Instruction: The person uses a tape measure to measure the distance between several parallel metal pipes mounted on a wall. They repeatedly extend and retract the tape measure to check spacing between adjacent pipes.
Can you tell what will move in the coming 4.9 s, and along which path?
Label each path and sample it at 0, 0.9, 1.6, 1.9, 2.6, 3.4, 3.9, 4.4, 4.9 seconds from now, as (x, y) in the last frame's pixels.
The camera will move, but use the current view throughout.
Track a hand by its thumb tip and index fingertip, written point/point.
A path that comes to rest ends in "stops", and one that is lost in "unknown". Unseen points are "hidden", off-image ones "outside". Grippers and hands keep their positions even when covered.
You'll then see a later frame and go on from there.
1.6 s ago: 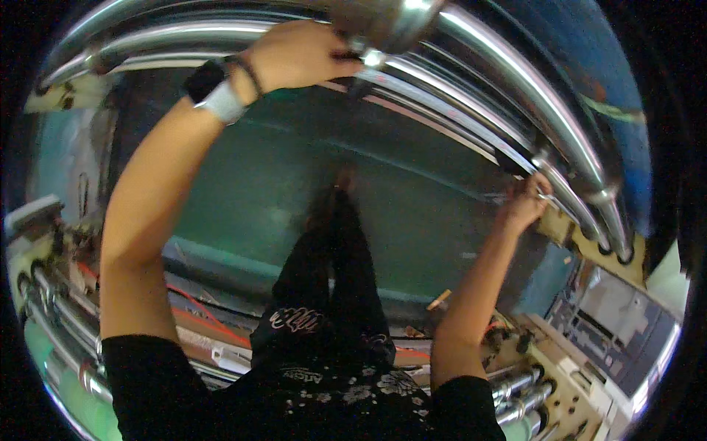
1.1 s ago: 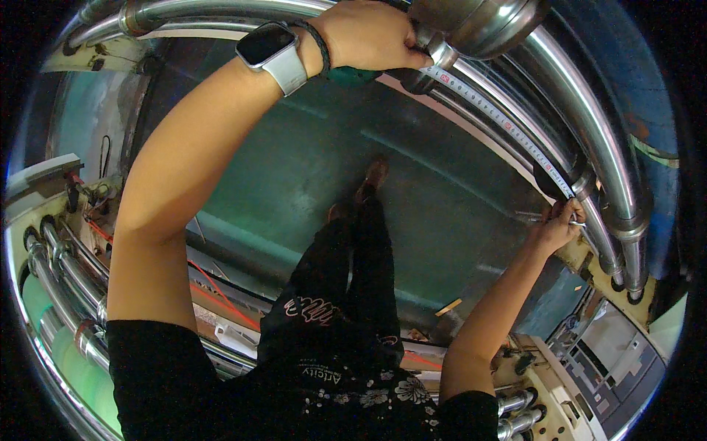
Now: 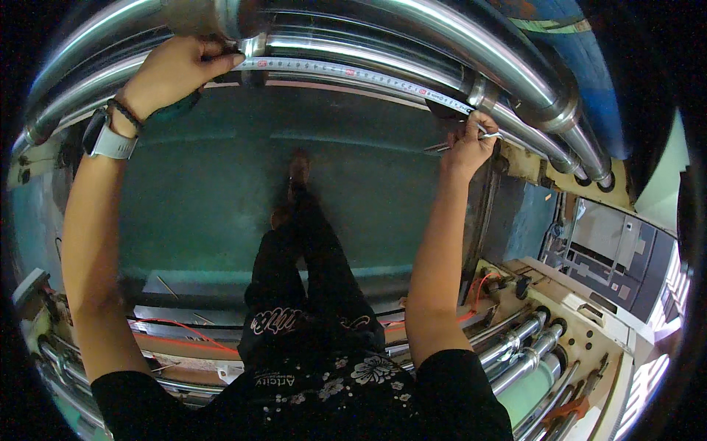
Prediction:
metal hex keys: (464, 141) (456, 137) (464, 138) (462, 138) (414, 148) (411, 141) (421, 159) (479, 132) (463, 137)
left hand: (237, 59)/(223, 60) (233, 67)/(215, 74) (249, 59)/(225, 66) (248, 60)/(226, 64) (236, 59)/(217, 70) (231, 62)/(209, 77) (232, 62)/(210, 75) (235, 60)/(215, 73) (246, 58)/(225, 62)
right hand: (473, 113)/(477, 119) (473, 110)/(477, 118) (481, 114)/(482, 118) (480, 115)/(481, 118) (465, 117)/(441, 115) (465, 114)/(440, 107) (470, 126)/(456, 126) (473, 108)/(477, 114) (481, 110)/(484, 114)

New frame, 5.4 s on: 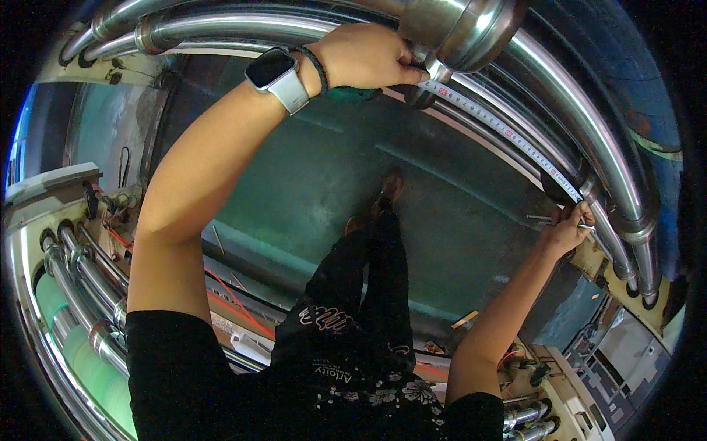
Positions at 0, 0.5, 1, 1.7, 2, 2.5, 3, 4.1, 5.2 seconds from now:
metal hex keys: (558, 222) (526, 223) (518, 207) (521, 227) (568, 218) (563, 221) (558, 221) (557, 222) (516, 211)
left hand: (423, 79)/(396, 72) (419, 76)/(392, 73) (409, 72)/(386, 71) (409, 74)/(382, 71) (412, 75)/(384, 71) (421, 78)/(390, 75) (423, 78)/(396, 69) (426, 78)/(397, 70) (414, 76)/(389, 71)
right hand: (582, 204)/(582, 208) (566, 207)/(556, 208) (564, 201)/(546, 183) (564, 208)/(552, 207) (576, 201)/(574, 205) (582, 207)/(579, 211) (582, 204)/(580, 208) (583, 203)/(582, 208) (570, 206)/(548, 183)

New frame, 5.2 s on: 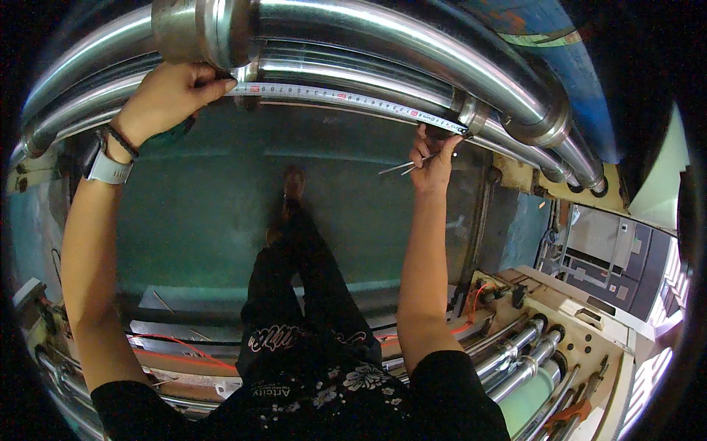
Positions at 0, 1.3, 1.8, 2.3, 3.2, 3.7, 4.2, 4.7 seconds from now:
metal hex keys: (407, 165) (453, 159) (454, 157) (452, 156) (456, 156) (404, 159) stops
left hand: (231, 85)/(214, 90) (240, 82)/(221, 83) (246, 80)/(225, 81) (246, 80)/(225, 85) (238, 80)/(220, 83) (230, 83)/(210, 95) stops
right hand: (463, 137)/(432, 125) (471, 129)/(474, 135) (476, 129)/(475, 134) (476, 130)/(475, 135) (464, 133)/(466, 140) (456, 133)/(431, 124) stops

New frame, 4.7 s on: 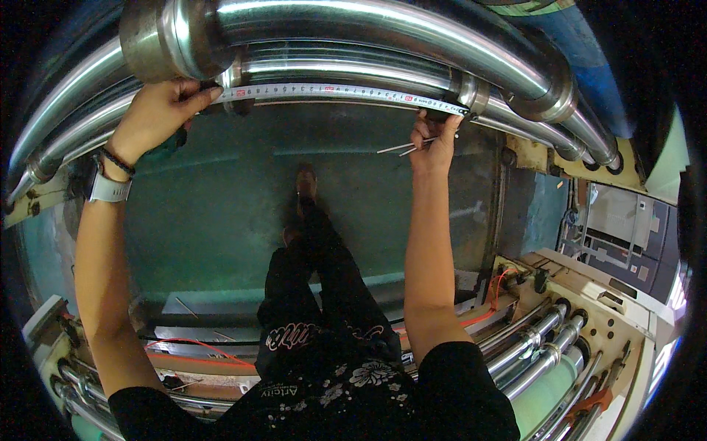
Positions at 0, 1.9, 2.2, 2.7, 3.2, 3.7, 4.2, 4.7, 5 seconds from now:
green tape measure with white blade: (335, 89) (344, 86) (335, 93) (266, 188) (277, 216) (294, 227) (294, 230) (262, 249) (253, 242)
metal hex keys: (405, 146) (455, 140) (465, 140) (459, 178) (487, 131) (477, 127) (476, 136) (459, 126) (444, 123)
left hand: (216, 94)/(199, 108) (227, 90)/(207, 96) (217, 99)/(204, 103) (202, 210)/(187, 221) (226, 232)/(211, 241) (247, 239)/(233, 245) (247, 240)/(236, 244) (217, 286)/(210, 296) (202, 280)/(190, 287)
right hand: (464, 117)/(433, 108) (478, 112)/(477, 116) (472, 115)/(473, 119) (455, 159)/(449, 160) (487, 141)/(488, 134) (481, 141)/(476, 134) (473, 138)/(461, 147) (458, 126)/(447, 135) (445, 122)/(434, 122)

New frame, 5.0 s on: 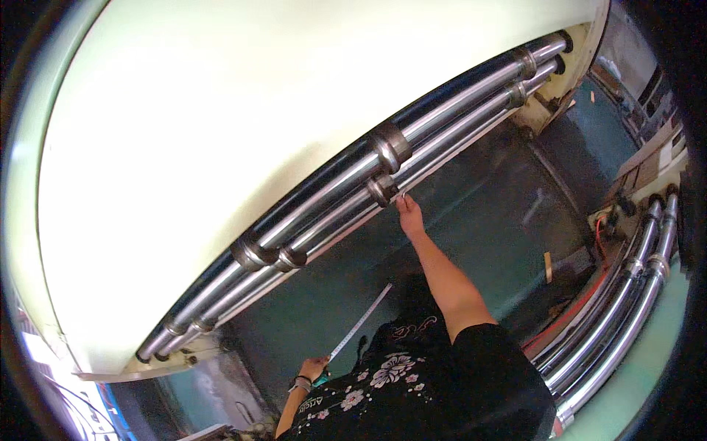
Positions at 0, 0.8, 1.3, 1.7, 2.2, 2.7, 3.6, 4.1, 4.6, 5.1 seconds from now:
green tape measure with white blade: (357, 326) (371, 292) (348, 309) (355, 315) (361, 301) (363, 312) (352, 300) (342, 279) (307, 238) (299, 222)
metal hex keys: (402, 196) (407, 199) (396, 184) (398, 186) (408, 191) (404, 194) (393, 196) (399, 146) (401, 199) (390, 205)
left hand: (329, 357)/(324, 366) (335, 312)/(326, 317) (317, 342)/(313, 349) (332, 350)/(329, 359) (336, 343)/(335, 343) (345, 347)/(341, 357) (331, 337)/(329, 347) (312, 327)/(311, 337) (262, 290)/(262, 299) (252, 268)/(250, 277)
right hand: (399, 197)/(399, 200) (407, 168)/(404, 173) (404, 173)/(400, 173) (408, 175)/(406, 174) (404, 170)/(405, 173) (405, 174)/(405, 170) (385, 167)/(386, 168) (397, 146)/(401, 141) (378, 166)/(382, 164) (375, 163)/(378, 165)

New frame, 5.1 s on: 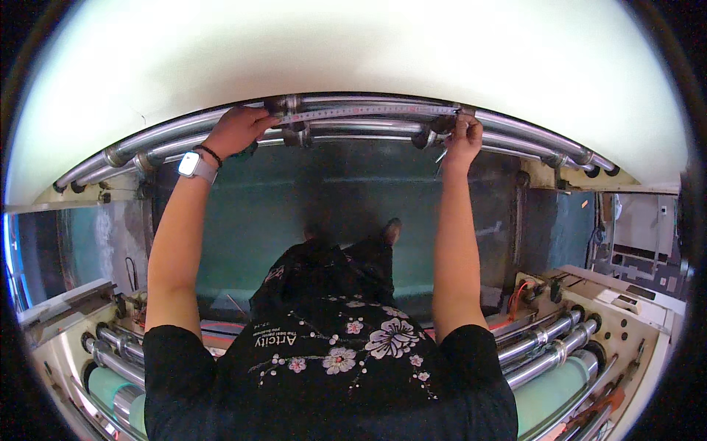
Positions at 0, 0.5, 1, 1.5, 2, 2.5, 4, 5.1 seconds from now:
metal hex keys: (443, 155) (438, 157) (441, 155) (438, 160) (439, 157) (424, 158) (421, 164) (439, 156)
left hand: (274, 121)/(260, 130) (280, 117)/(264, 125) (285, 117)/(273, 120) (283, 111)/(269, 117) (283, 113)/(268, 120) (279, 111)/(261, 122) (280, 111)/(262, 122) (285, 111)/(270, 117)
right hand: (459, 117)/(459, 120) (465, 119)/(465, 124) (468, 118)/(467, 122) (467, 116)/(465, 121) (465, 115)/(464, 120) (464, 127)/(459, 136) (456, 126)/(448, 133) (465, 119)/(465, 123)

